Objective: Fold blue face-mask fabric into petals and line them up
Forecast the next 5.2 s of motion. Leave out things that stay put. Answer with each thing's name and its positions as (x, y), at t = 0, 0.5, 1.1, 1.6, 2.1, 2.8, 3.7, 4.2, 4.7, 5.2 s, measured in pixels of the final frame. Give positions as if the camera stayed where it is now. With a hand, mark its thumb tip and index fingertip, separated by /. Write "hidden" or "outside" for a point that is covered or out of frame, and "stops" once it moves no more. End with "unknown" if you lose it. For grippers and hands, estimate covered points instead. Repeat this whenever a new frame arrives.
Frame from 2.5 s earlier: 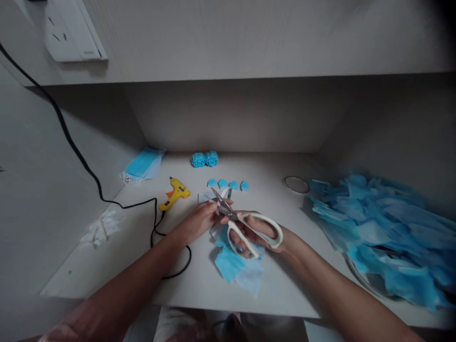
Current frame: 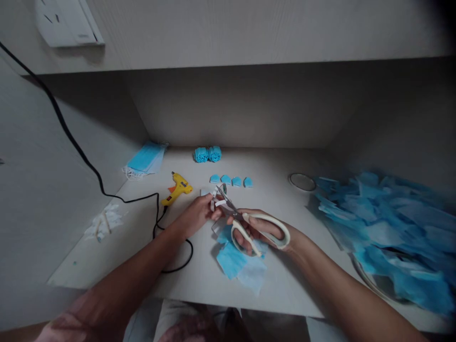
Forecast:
right hand: (247, 218)/(228, 224) (247, 216)/(227, 226) (249, 212)/(230, 223) (248, 211)/(230, 221) (239, 222)/(224, 223) (254, 226)/(230, 215) (255, 218)/(227, 228) (255, 216)/(228, 232) (253, 218)/(223, 228) (252, 221)/(222, 230)

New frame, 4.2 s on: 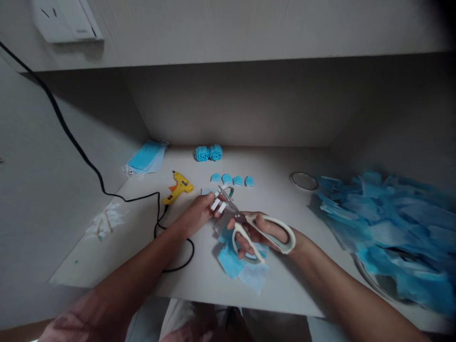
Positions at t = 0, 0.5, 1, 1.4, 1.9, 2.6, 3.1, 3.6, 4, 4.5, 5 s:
white-handled scissors: (250, 225) (248, 226) (245, 228) (245, 229) (245, 228) (256, 221) (244, 241) (252, 222) stops
thin roll of white tape: (226, 195) (227, 194) (229, 198) (232, 200) (235, 201) (236, 196) (230, 196) (217, 189) (224, 191) (229, 193) (226, 189)
left hand: (214, 193)/(225, 203) (215, 195)/(227, 205) (223, 203)/(237, 210) (225, 207)/(241, 209) (227, 215)/(243, 212) (224, 207)/(228, 211) (225, 201)/(226, 207) (207, 183)/(208, 203) (211, 185)/(215, 204) (214, 192)/(220, 209) (214, 187)/(228, 199)
right hand: (258, 216)/(230, 232) (256, 218)/(225, 228) (254, 221)/(223, 230) (253, 221)/(223, 231) (254, 220)/(224, 230) (265, 205)/(232, 223) (251, 247)/(223, 247) (261, 212)/(230, 222) (259, 214)/(228, 227) (257, 213)/(228, 225) (252, 215)/(229, 224)

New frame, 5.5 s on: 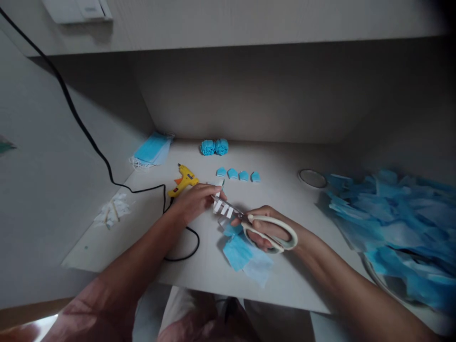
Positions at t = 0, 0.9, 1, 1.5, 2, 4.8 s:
white-handled scissors: (254, 222) (360, 187) (380, 195) (343, 215) (311, 249) (294, 215)
thin roll of white tape: (220, 188) (241, 176) (265, 187) (289, 194) stops
left hand: (222, 188)/(223, 200) (240, 186)/(240, 195) (262, 196)/(257, 204) (315, 225)/(316, 216) (303, 271)/(313, 270) (141, 318)/(166, 285)
right hand: (251, 224)/(233, 228) (355, 189)/(340, 163) (388, 188)/(350, 180) (348, 218)/(318, 203) (322, 245)/(302, 232) (221, 189)/(218, 188)

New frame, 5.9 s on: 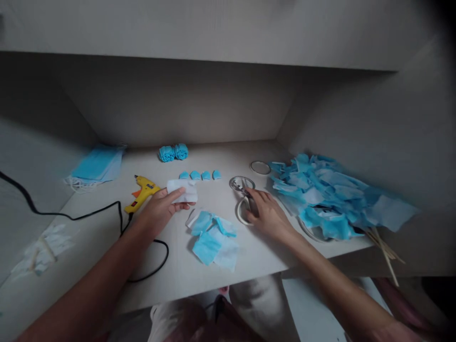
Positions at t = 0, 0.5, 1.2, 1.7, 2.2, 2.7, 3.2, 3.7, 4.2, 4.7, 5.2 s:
blue and white mask fabric square: (182, 191) (190, 196) (192, 199) (194, 191) (199, 192) (196, 192) (191, 190) (196, 191) stops
left hand: (187, 188)/(189, 188) (193, 193)/(199, 194) (197, 198)/(200, 205) (194, 193)/(197, 191) (187, 187)/(210, 213) (195, 193)/(205, 207) (195, 194)/(196, 202) (199, 201)/(200, 209) (199, 203)/(195, 211) (199, 204)/(194, 212) (190, 190)/(196, 196)
right hand: (250, 211)/(246, 189) (207, 192)/(205, 195) (212, 184)/(211, 189) (209, 191)/(208, 192) (216, 189)/(210, 188) (212, 193)/(205, 193) (214, 181)/(203, 200) (206, 191)/(209, 195) (205, 191)/(209, 193) (207, 190)/(209, 193) (209, 189)/(208, 189)

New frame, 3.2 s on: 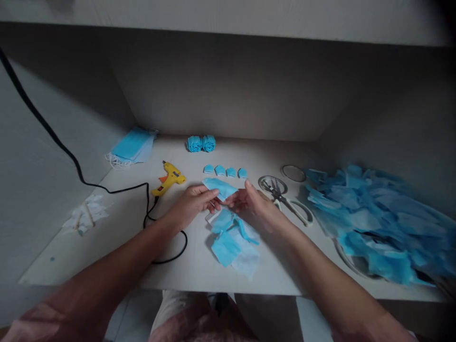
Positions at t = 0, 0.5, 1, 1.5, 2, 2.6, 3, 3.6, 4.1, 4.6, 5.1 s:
blue and white mask fabric square: (221, 188) (227, 190) (227, 189) (227, 192) (228, 190) (230, 188) (231, 188) (233, 180) (221, 187) stops
left hand: (221, 191)/(220, 200) (225, 199)/(223, 208) (224, 201)/(219, 209) (224, 202)/(218, 209) (217, 186)/(221, 193) (211, 179)/(222, 194) (217, 191)/(220, 199) (212, 184)/(215, 192) (211, 178)/(226, 189) (212, 183)/(217, 176) (216, 186)/(220, 181)
right hand: (244, 181)/(228, 199) (234, 190)/(236, 195) (234, 190)/(236, 193) (235, 190)/(236, 193) (237, 189)/(235, 189) (240, 185)/(239, 188) (242, 184)/(241, 186) (245, 181)/(245, 183) (238, 197)/(226, 196) (242, 191)/(237, 177) (231, 196)/(229, 196)

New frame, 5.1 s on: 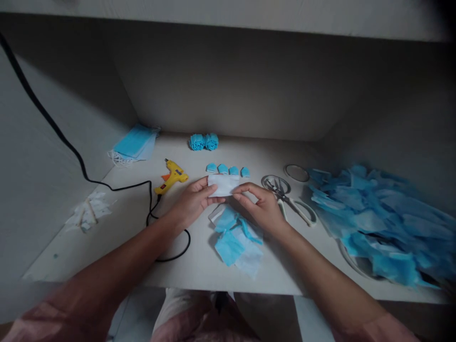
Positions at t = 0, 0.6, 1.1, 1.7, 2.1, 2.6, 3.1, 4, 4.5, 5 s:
blue and white mask fabric square: (223, 185) (223, 186) (224, 186) (226, 190) (233, 186) (231, 196) (226, 190) (225, 187) (229, 188) (231, 190)
left hand: (220, 185)/(224, 180) (223, 186)/(227, 181) (228, 199)/(227, 180) (224, 197)/(227, 180) (223, 188)/(224, 174) (229, 200)/(224, 210) (224, 192)/(222, 202) (226, 195)/(223, 206) (228, 196)/(227, 206) (226, 192)/(223, 200)
right hand: (235, 195)/(232, 195) (238, 193)/(236, 194) (238, 193)/(236, 194) (235, 196)/(238, 169) (235, 196)/(232, 176) (240, 188)/(234, 190) (244, 192)/(235, 175) (233, 195)/(234, 196) (236, 192)/(234, 179) (231, 198)/(228, 184)

